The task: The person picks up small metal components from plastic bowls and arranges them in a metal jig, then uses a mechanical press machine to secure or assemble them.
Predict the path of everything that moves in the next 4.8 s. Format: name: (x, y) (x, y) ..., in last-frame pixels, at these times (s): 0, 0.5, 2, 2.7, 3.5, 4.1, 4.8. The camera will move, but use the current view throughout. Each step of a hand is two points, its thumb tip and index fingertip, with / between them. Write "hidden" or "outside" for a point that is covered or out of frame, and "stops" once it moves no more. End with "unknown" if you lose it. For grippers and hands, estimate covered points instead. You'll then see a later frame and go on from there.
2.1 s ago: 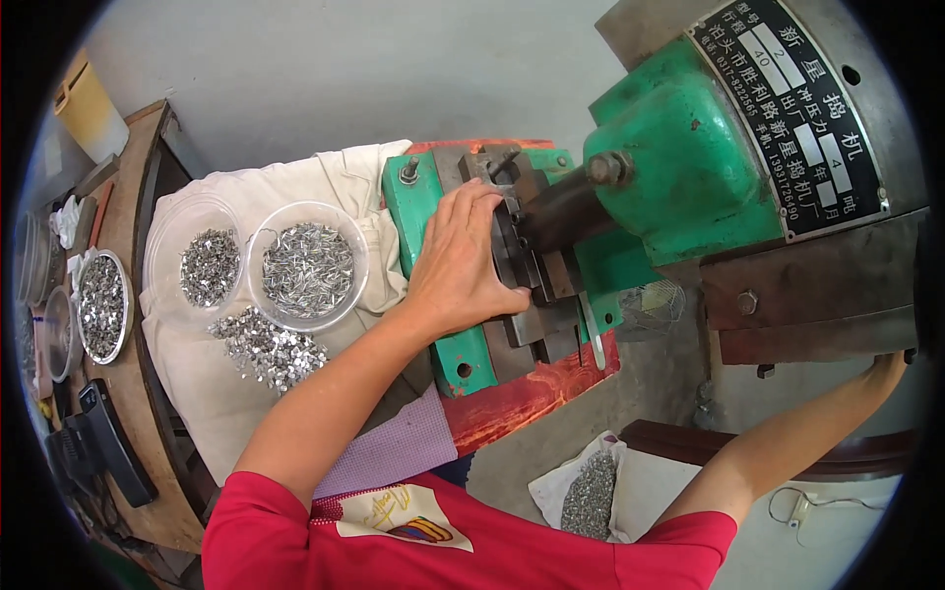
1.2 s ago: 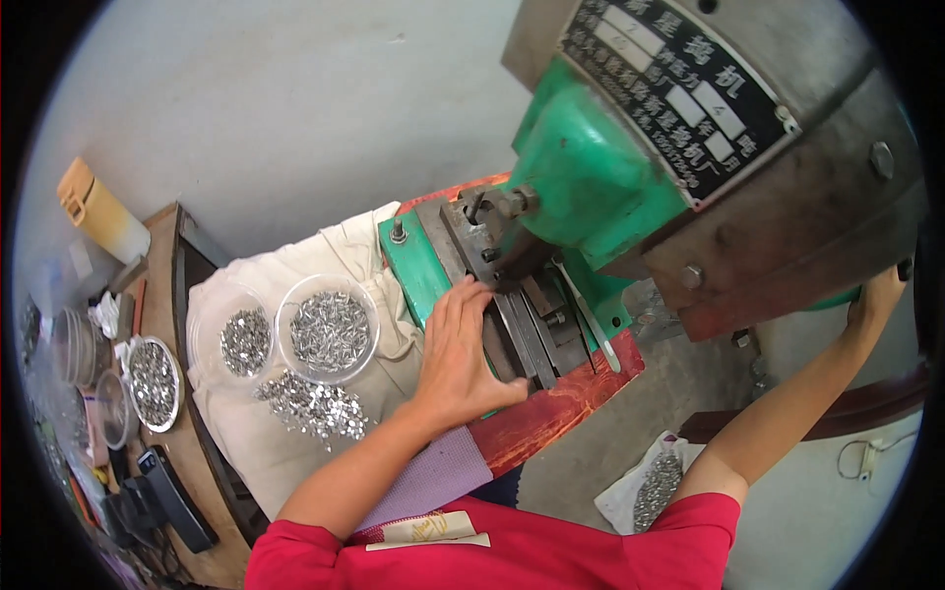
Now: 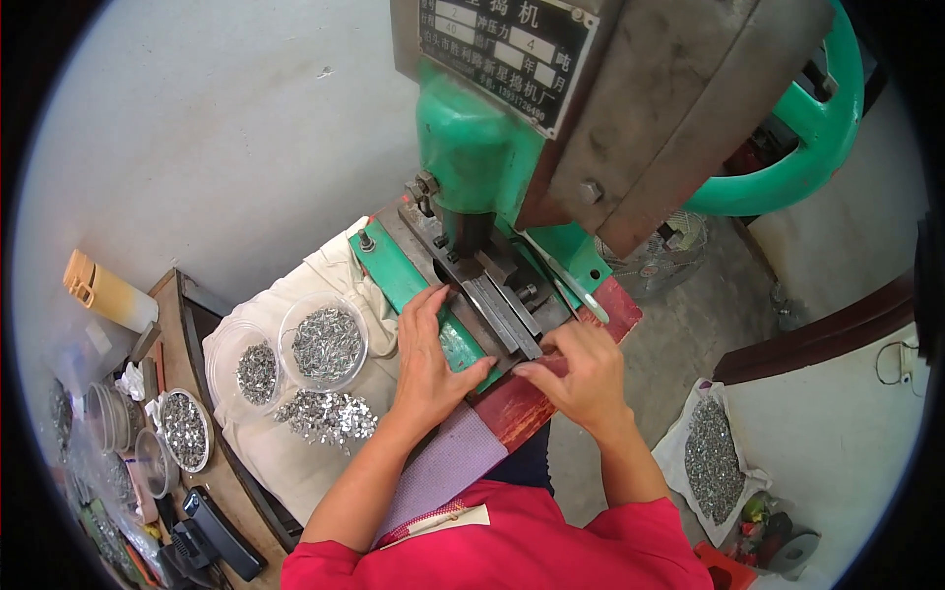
slotted metal jig bar: (499, 319) (533, 348) (375, 485) (385, 477) (370, 505) (233, 373) (380, 491)
flat dark metal cover bar: (505, 316) (538, 348) (353, 486) (419, 438) (410, 450) stops
left hand: (485, 364)/(446, 290) (464, 389)/(456, 348) (365, 499)/(361, 480) (364, 504)/(362, 480) (352, 489)/(380, 495) (220, 398)/(239, 385) (363, 487)/(387, 487)
right hand: (522, 358)/(551, 347) (542, 380)/(561, 371) (401, 491)/(382, 478) (459, 444)/(453, 422) (392, 506)/(368, 490) (412, 481)/(394, 444) (412, 494)/(390, 473)

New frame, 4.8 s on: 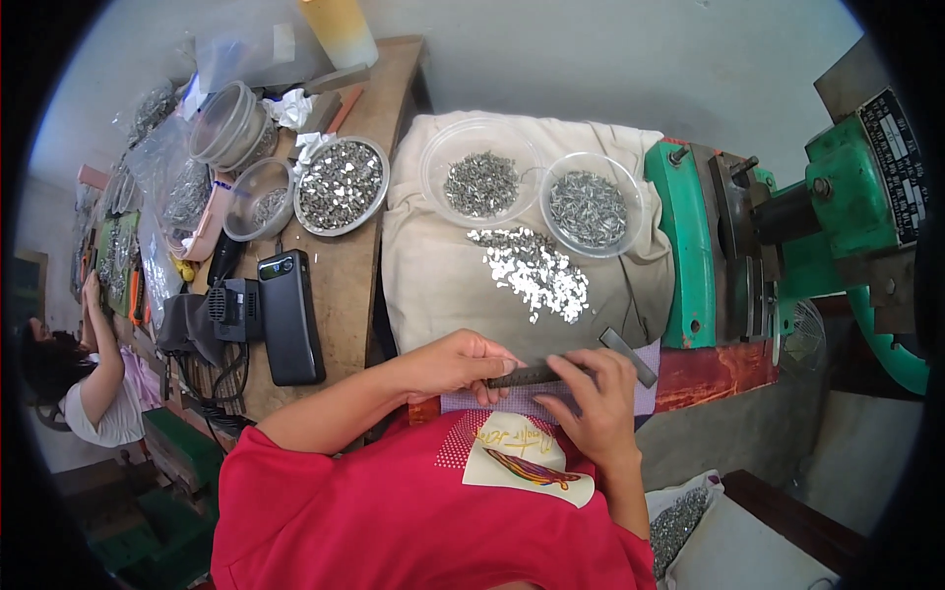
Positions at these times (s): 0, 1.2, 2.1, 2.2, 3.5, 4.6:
left hand: (512, 361)/(524, 374) (518, 327)/(519, 313) (492, 343)/(493, 325) (493, 342)/(495, 325) (496, 366)/(499, 358) (491, 387)/(496, 362)
right hand: (549, 396)/(558, 365) (545, 330)/(553, 322) (549, 347)/(550, 337) (545, 346)/(546, 336) (539, 403)/(540, 396) (547, 316)/(545, 307)

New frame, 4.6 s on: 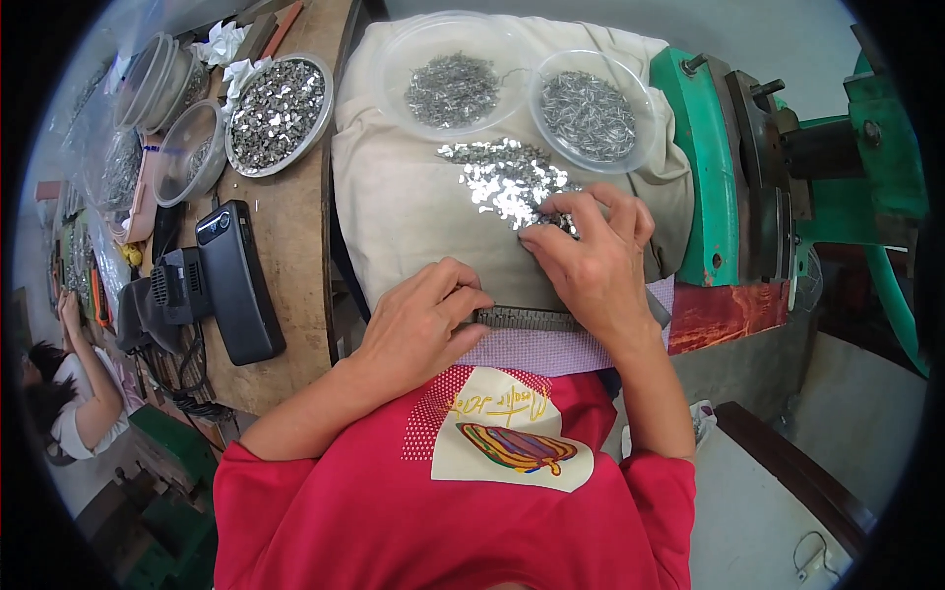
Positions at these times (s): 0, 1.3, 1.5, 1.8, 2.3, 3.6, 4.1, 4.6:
left hand: (479, 335)/(482, 306) (494, 238)/(496, 224) (486, 258)/(485, 242) (456, 268)/(468, 247) (466, 265)/(477, 251) (479, 327)/(480, 315) (479, 338)/(481, 309) (501, 337)/(503, 316)
right hand: (540, 246)/(537, 236) (558, 267)/(558, 255) (549, 251)/(550, 237) (541, 249)/(545, 241) (550, 318)/(556, 312) (554, 322)/(560, 316) (538, 242)/(545, 232) (540, 262)/(539, 254)

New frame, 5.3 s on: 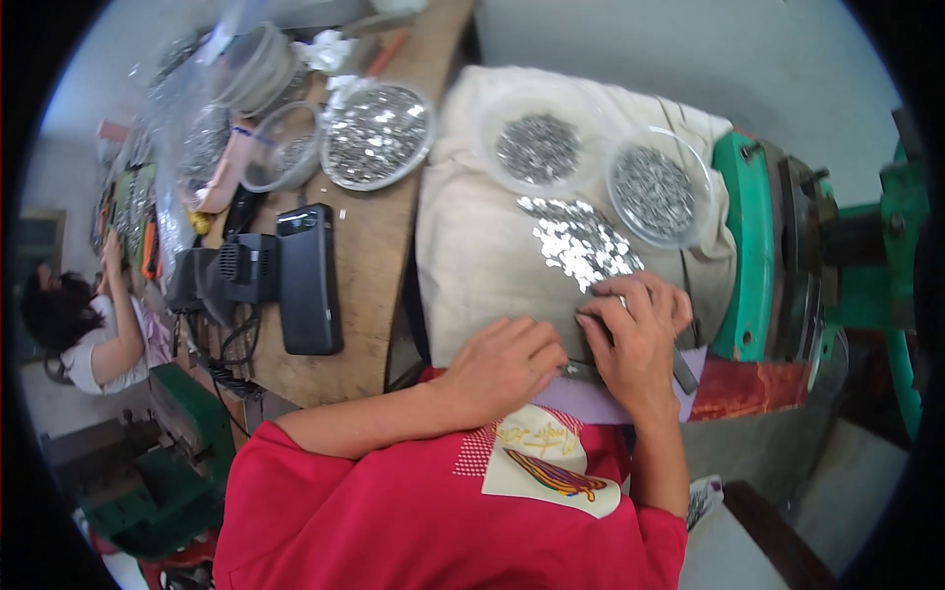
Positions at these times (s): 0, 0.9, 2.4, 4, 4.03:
slotted metal jig bar: (576, 370) (586, 370) (558, 362) stops
left hand: (550, 377)/(554, 364) (564, 383)/(559, 369) (554, 289)/(563, 266) (525, 300)/(527, 288) (522, 300)/(526, 287)
right hand: (585, 322)/(590, 311) (608, 380)/(614, 374) (593, 296)/(599, 286) (603, 371)/(607, 363) (604, 364)/(607, 356)

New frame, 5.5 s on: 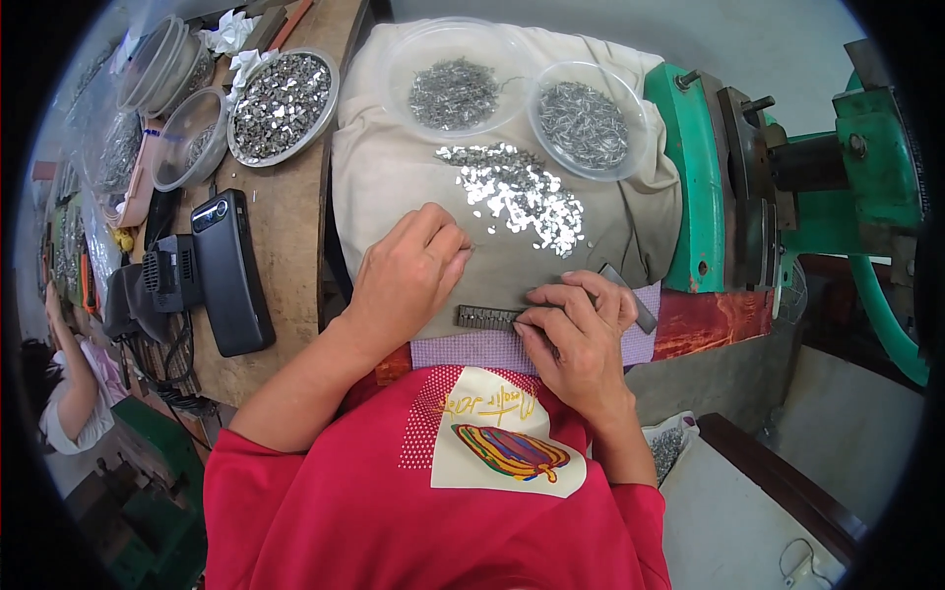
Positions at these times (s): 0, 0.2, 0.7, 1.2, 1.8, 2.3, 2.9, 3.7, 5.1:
slotted metal jig bar: (502, 319) (502, 319) (502, 319) (502, 319) (502, 319) (502, 319) (544, 326) hidden (531, 315)
left hand: (462, 256)/(456, 246) (465, 267)/(460, 260) (506, 330)/(508, 319) (525, 330)/(522, 321) (532, 328)/(526, 317) (526, 345)/(528, 314) (514, 343)/(519, 318) (545, 329)/(545, 317) (491, 315)/(490, 297)
right hand: (522, 332)/(529, 324) (539, 313)/(544, 302) (543, 250)/(551, 238) (546, 269)/(546, 258) (577, 287)/(585, 281) (593, 324)/(597, 318) (564, 335)/(569, 327) (566, 335)/(569, 326) (565, 326)/(574, 307)

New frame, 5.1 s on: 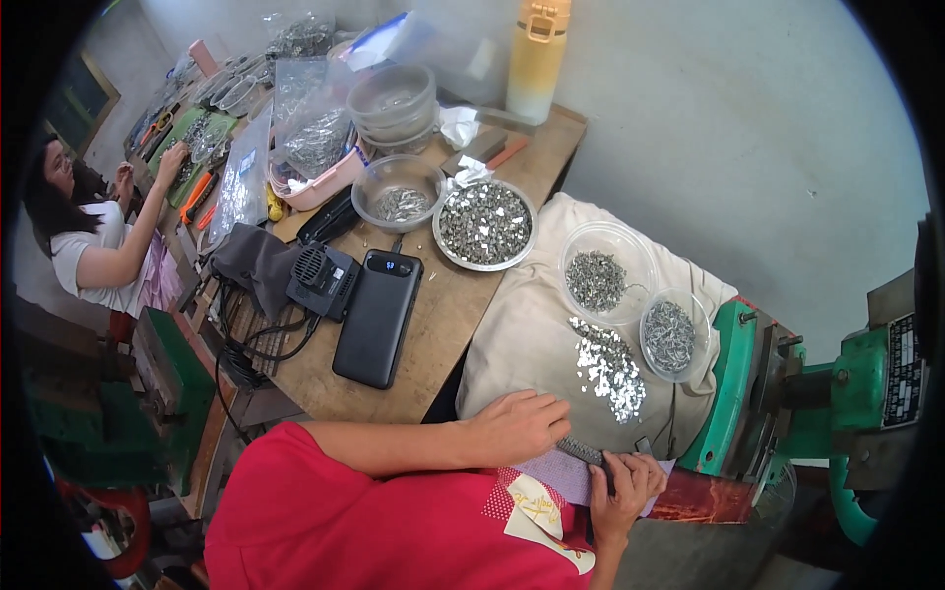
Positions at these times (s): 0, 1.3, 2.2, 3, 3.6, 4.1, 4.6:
slotted metal jig bar: (585, 453) (583, 448) (573, 435) stops
left hand: (546, 445)/(553, 432) (543, 450)/(551, 431) (540, 447)/(546, 431) (565, 440)/(569, 421) (686, 367)/(689, 346) (691, 346)/(692, 343) (684, 339)/(684, 337)
right hand: (591, 473)/(606, 460) (599, 469)/(611, 460) (667, 371)/(674, 358) (662, 354)/(666, 345) (697, 349)/(695, 346) (703, 346)/(693, 341) (696, 340)/(685, 335)

